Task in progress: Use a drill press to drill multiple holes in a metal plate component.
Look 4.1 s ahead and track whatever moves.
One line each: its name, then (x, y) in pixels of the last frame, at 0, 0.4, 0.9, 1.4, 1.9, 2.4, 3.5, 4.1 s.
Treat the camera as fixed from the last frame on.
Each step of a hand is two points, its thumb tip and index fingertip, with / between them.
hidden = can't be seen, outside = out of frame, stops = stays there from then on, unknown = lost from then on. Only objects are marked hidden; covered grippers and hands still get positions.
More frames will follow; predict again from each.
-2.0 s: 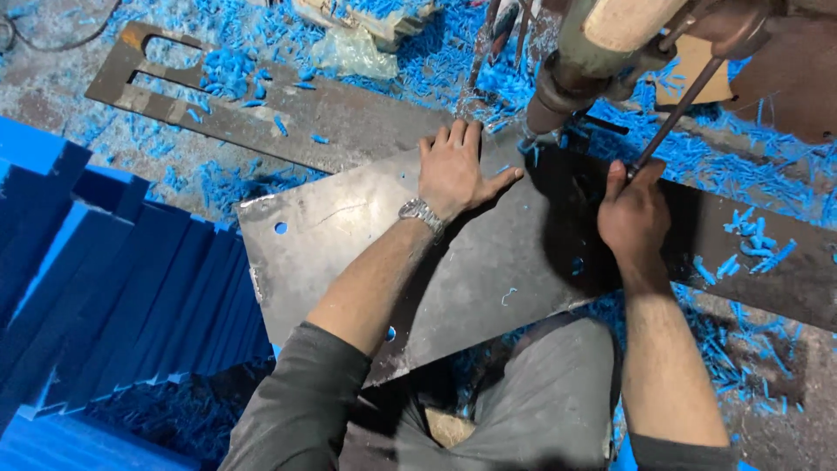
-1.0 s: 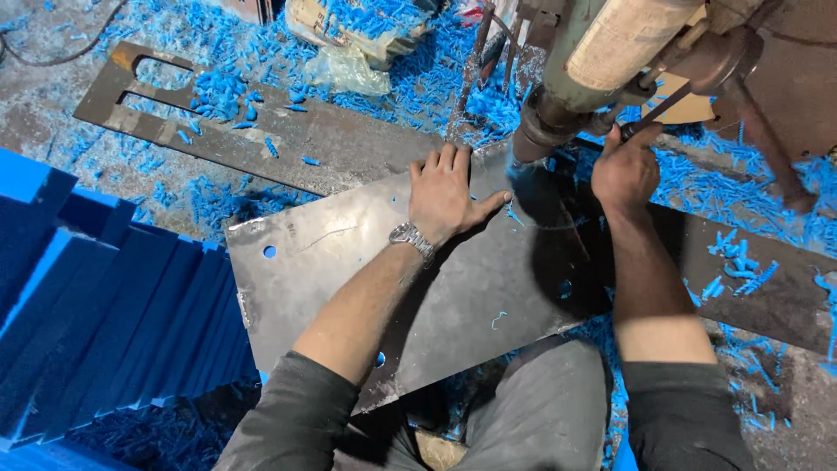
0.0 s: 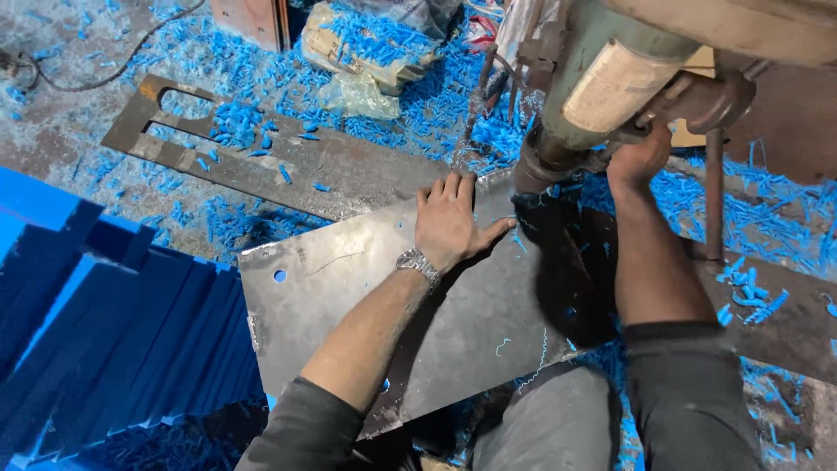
grey metal plate with blue plastic backing: (422, 296) (427, 302) (420, 299) (417, 303) (416, 290) (411, 297) (353, 369) (428, 345)
drill press feed handle: (693, 107) (691, 114) (696, 118) (694, 125) (721, 97) (703, 104) stops
left hand: (510, 225)/(471, 176) (510, 224)/(472, 180) (510, 223)/(470, 180) (511, 221)/(469, 178) (513, 222)/(469, 177) (417, 436)/(424, 373) (259, 353)/(249, 327) (338, 297)/(332, 283)
right hand: (629, 104)/(634, 117) (661, 106)/(651, 89) (662, 118)/(649, 110) (617, 177)/(644, 183) (836, 188)/(824, 187) (586, 338)/(603, 346) outside outside

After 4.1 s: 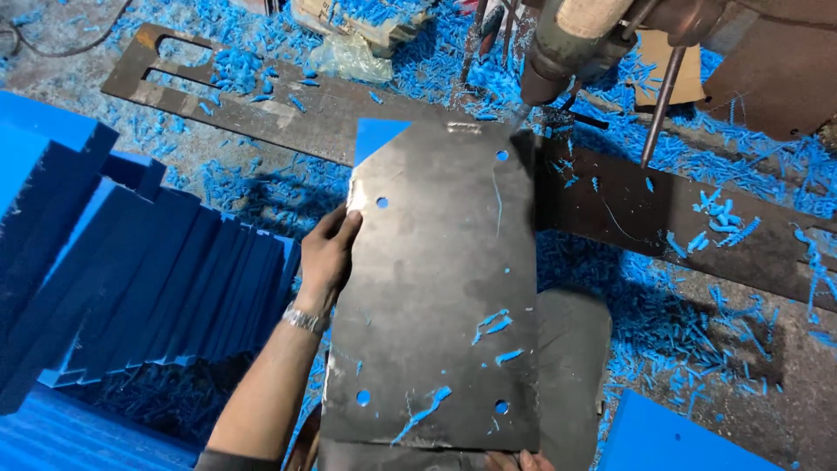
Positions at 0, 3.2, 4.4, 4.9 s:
grey metal plate with blue plastic backing: (434, 281) (468, 282) stops
drill press feed handle: (685, 26) (745, 107) (712, 127) (686, 130)
left hand: (355, 218)/(347, 211) (521, 172)/(486, 122) stops
right hand: (521, 449)/(500, 436) (791, 198)/(815, 154) (713, 226)/(735, 203) (649, 238)/(666, 219)

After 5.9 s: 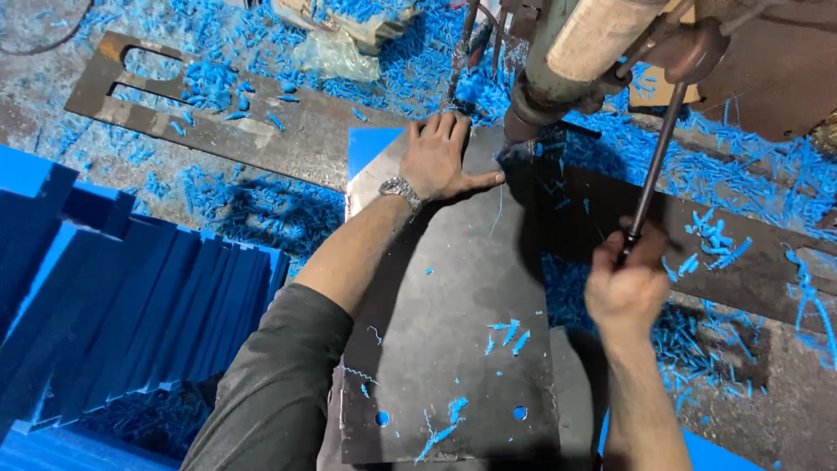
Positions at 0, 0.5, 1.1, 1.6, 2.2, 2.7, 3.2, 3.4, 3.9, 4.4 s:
drill press feed handle: (668, 120) (672, 118) (665, 105) (664, 97) (663, 92) (666, 82) (663, 78) (666, 77) (670, 84) (661, 93)
right hand: (615, 234)/(628, 221) (607, 227)/(624, 218) (594, 203)/(616, 197) (591, 177)/(614, 171) (586, 155)/(615, 151) (592, 125)/(630, 119) (600, 110)/(642, 95) (602, 107)/(645, 87) (601, 77)/(610, 95) (676, 72)/(676, 51)

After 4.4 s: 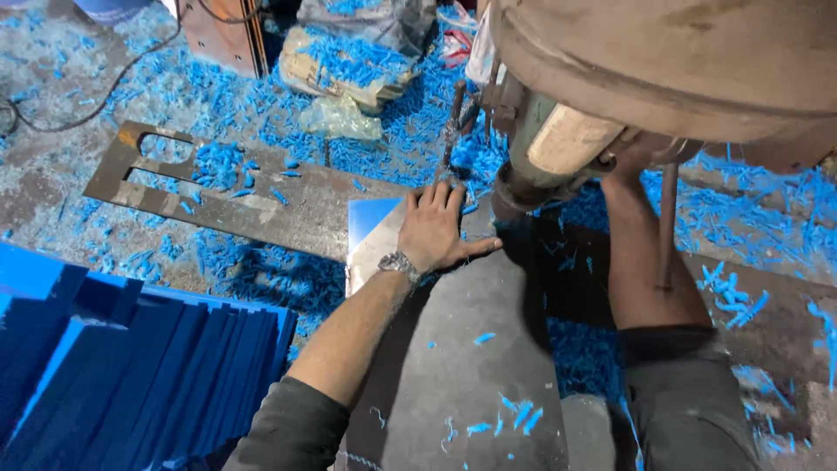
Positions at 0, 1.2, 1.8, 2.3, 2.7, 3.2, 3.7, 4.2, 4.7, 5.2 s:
grey metal plate with blue plastic backing: (451, 351) (450, 350) (446, 365) (427, 388) (398, 415) (431, 414) (448, 392) (442, 346) (453, 333) (450, 334)
drill press feed handle: (662, 147) (666, 150) (670, 171) stops
left hand: (499, 252)/(463, 194) (501, 240)/(464, 184) (502, 258)/(470, 197) (363, 453)/(345, 406) outside/(226, 468) (274, 400)/(261, 377) (295, 365)/(285, 344) (293, 346)/(279, 332) (305, 329)/(289, 318) (451, 291)/(416, 248)
right hand: (674, 128)/(672, 108) (593, 200)/(619, 206) (609, 336)/(613, 323) (515, 442)/(510, 435) outside outside outside (502, 415)/(490, 426) (512, 394)/(502, 408) (496, 402)/(477, 424)

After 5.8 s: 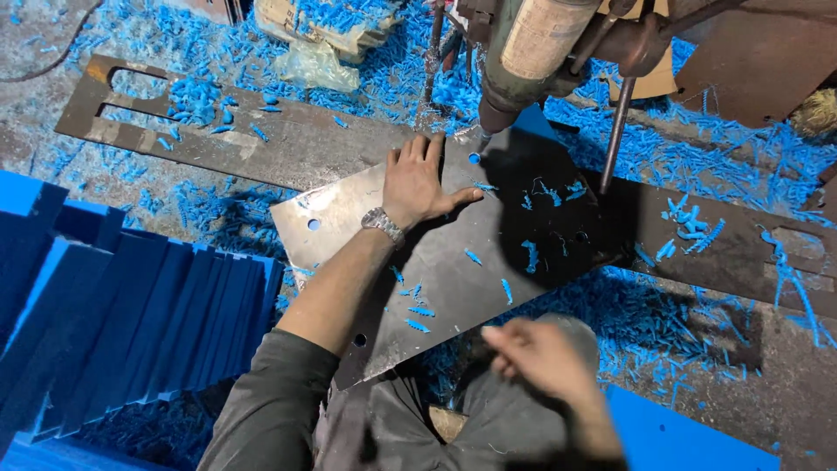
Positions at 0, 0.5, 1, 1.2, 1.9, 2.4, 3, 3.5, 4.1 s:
drill press feed handle: (637, 52) (654, 70) (674, 91) (657, 107) (651, 121) (644, 120) (637, 114) (635, 109) (636, 105)

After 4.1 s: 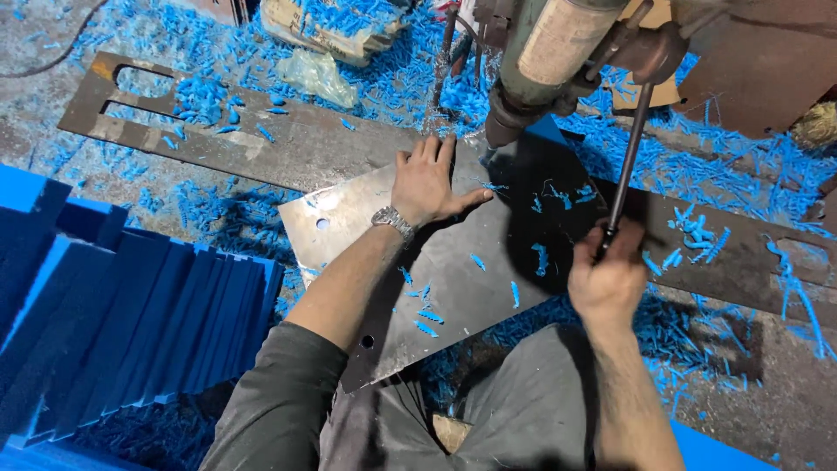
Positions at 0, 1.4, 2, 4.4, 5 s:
drill press feed handle: (641, 115) (636, 98) (634, 95) (639, 85) (640, 96)
right hand: (592, 234)/(610, 227) (574, 187)/(593, 186) (569, 162)/(592, 165) (658, 66)/(623, 56) (575, 90)/(592, 95)

